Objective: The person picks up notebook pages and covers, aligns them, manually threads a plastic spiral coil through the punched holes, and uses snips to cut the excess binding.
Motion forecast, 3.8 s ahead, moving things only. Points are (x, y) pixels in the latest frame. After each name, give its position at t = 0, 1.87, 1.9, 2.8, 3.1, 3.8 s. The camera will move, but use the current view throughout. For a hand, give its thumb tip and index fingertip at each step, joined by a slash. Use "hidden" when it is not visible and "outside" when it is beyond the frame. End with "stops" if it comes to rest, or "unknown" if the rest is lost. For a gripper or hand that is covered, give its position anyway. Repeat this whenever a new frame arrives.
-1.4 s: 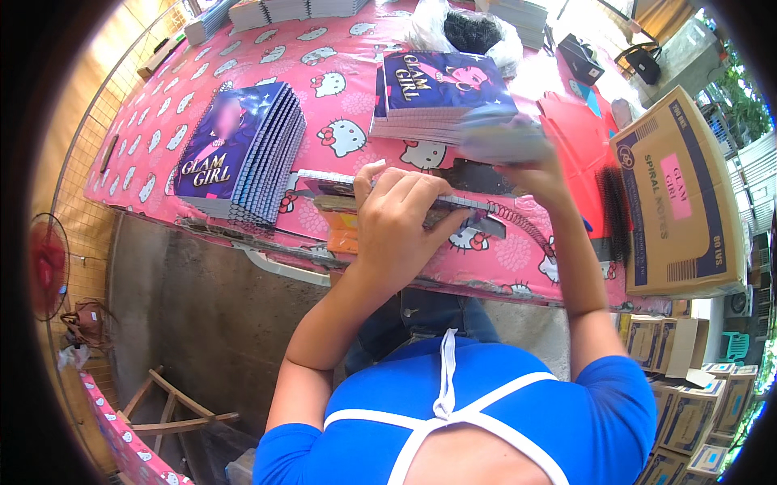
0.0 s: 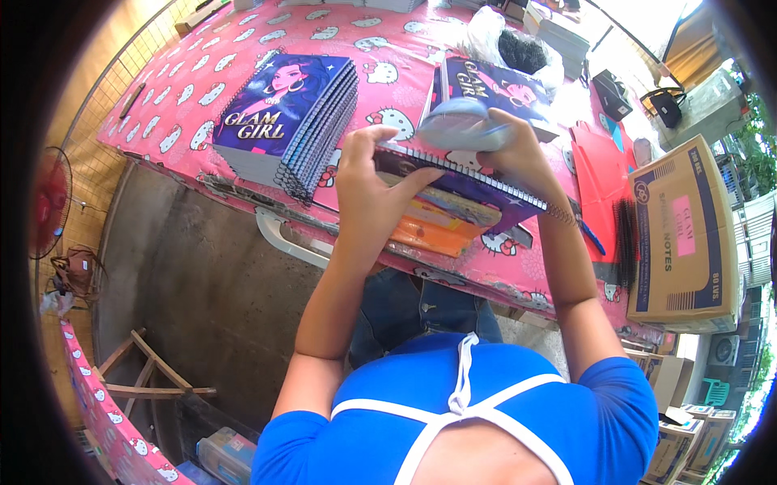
Glam Girl notebook: (455, 188) (421, 177) (421, 176) (279, 107) stops
Glam Girl notebook: (495, 87) (495, 87) (495, 87) (495, 87) (495, 87) (491, 138)
blue rubber slipper: (464, 127) (447, 167) stops
blue-handled snips: (591, 235) (581, 248) (583, 250) hidden hidden (624, 247)
black spiral coil: (480, 177) (478, 203) (478, 203) (314, 127) (313, 115) (313, 115)
left hand: (431, 173)/(394, 134) (464, 242)/(460, 225) (465, 242)/(464, 224) (170, 137)/(205, 123) (149, 218)/(159, 191) (421, 141)/(409, 109)
right hand: (478, 160)/(467, 126) (572, 253)/(586, 241) (571, 250)/(586, 236) (333, 59)/(352, 33) (530, 94)/(540, 97) (524, 213)/(542, 181)

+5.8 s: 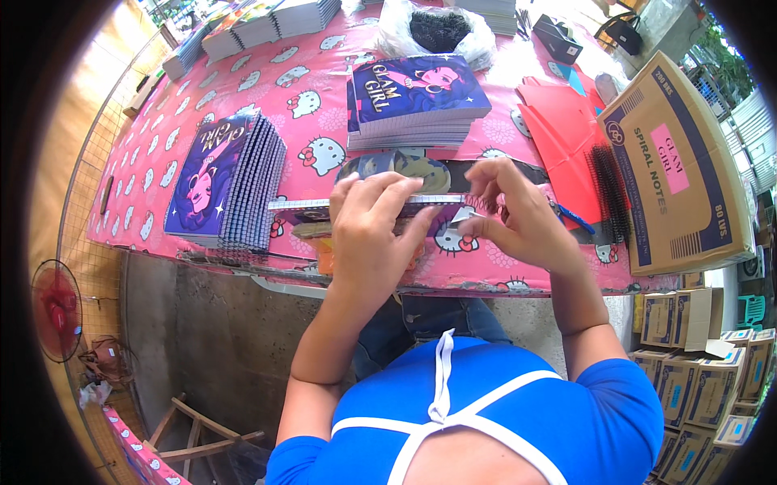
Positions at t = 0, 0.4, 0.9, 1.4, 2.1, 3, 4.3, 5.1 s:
Glam Girl notebook: (370, 211) (371, 217) (371, 209) (386, 209) (379, 205) (279, 212) (227, 157) (204, 176)
blue rubber slipper: (395, 170) (395, 170) (536, 161) (467, 153) (431, 120) (384, 171) stops
blue-handled snips: (571, 217) (571, 217) (571, 217) (571, 217) (571, 217) (563, 212) (557, 180) hidden
black spiral coil: (504, 209) (499, 225) (487, 208) (464, 202) (388, 196) (300, 216) (152, 163) (177, 169)
left hand: (429, 207)/(418, 188) (429, 227)/(419, 207) (435, 214)/(410, 204) (391, 212)/(359, 196) (333, 209)/(286, 186) (276, 329)/(240, 345) (153, 223)/(156, 251) (159, 212)/(144, 208)
right hand: (472, 208)/(470, 186) (461, 183)/(450, 169) (475, 173)/(468, 150) (454, 179)/(447, 149) (394, 168)/(374, 142) (554, 213)/(569, 192) (543, 187)/(552, 174) (481, 88)/(495, 89)

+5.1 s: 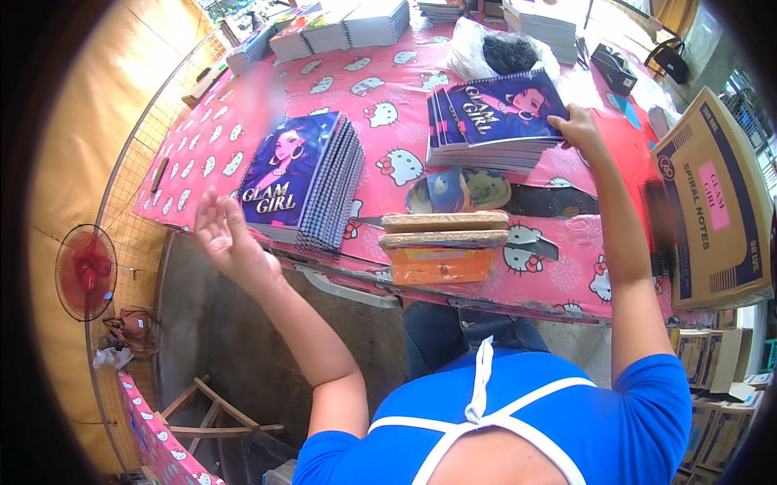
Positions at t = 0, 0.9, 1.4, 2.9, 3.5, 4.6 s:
Glam Girl notebook: (507, 109) (472, 225) (469, 226) (454, 232) (450, 236) (420, 238)
blue rubber slipper: (459, 192) (459, 192) (459, 192) (484, 173) (597, 184) (435, 159)
black spiral coil: hidden hidden (659, 206) (560, 238) (555, 236) (445, 223)
left hand: (234, 198)/(215, 191) (495, 231)/(491, 180) (507, 225)/(509, 215) (502, 238)/(486, 224) (485, 234)/(470, 211) (404, 219)/(369, 194)
right hand: (548, 118)/(560, 120) (522, 247)/(522, 226) (638, 192)/(636, 174) (509, 190)/(509, 165) (539, 200)/(528, 173) (460, 186)/(437, 155)

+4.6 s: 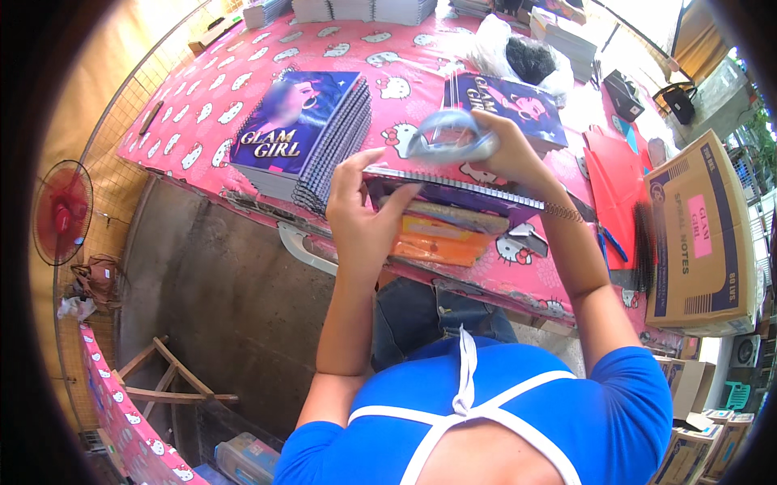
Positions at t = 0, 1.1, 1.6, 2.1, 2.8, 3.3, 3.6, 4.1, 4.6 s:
Glam Girl notebook: (452, 198) (439, 191) (444, 189) (437, 187) (291, 128) (297, 115) stops
Glam Girl notebook: (510, 107) (510, 107) (510, 107) (510, 107) (510, 107) (510, 107) (537, 116) (479, 187) (462, 204)
blue rubber slipper: (452, 138) hidden hidden hidden (442, 170) stops
blue-handled snips: (607, 242) (602, 243) (514, 282) (616, 256) stops
black spiral coil: (476, 189) (499, 201) (498, 206) (497, 202) (328, 146) (332, 127) stops
left hand: (413, 188)/(383, 157) (472, 257)/(478, 246) (465, 254)/(472, 246) (481, 247)/(486, 230) (186, 169)/(222, 152) (160, 208)/(176, 186) (268, 149)/(259, 132) (406, 167)/(394, 138) (508, 217)/(510, 184)
right hand: (470, 169)/(453, 135) (590, 250)/(598, 236) (508, 288)/(488, 276) (558, 236)/(575, 204) (342, 88)/(344, 74) (457, 76)/(475, 55) (560, 125)/(576, 125) (510, 229)/(508, 205) (632, 223)/(640, 222)

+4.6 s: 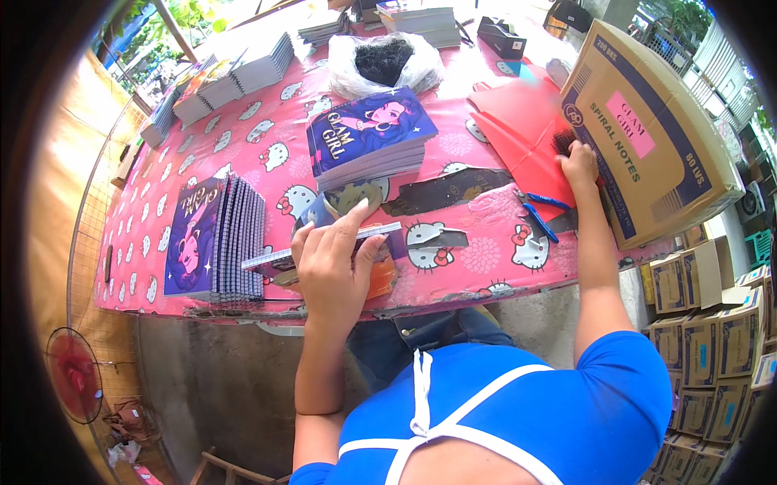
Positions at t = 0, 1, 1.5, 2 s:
black spiral coil: hidden (443, 216) (436, 219) (452, 229)
left hand: (381, 240)/(366, 211) (384, 243)/(369, 234) stops
right hand: (560, 154)/(568, 149) (427, 220)/(418, 204) (421, 229)/(411, 212) (373, 205)/(360, 191)

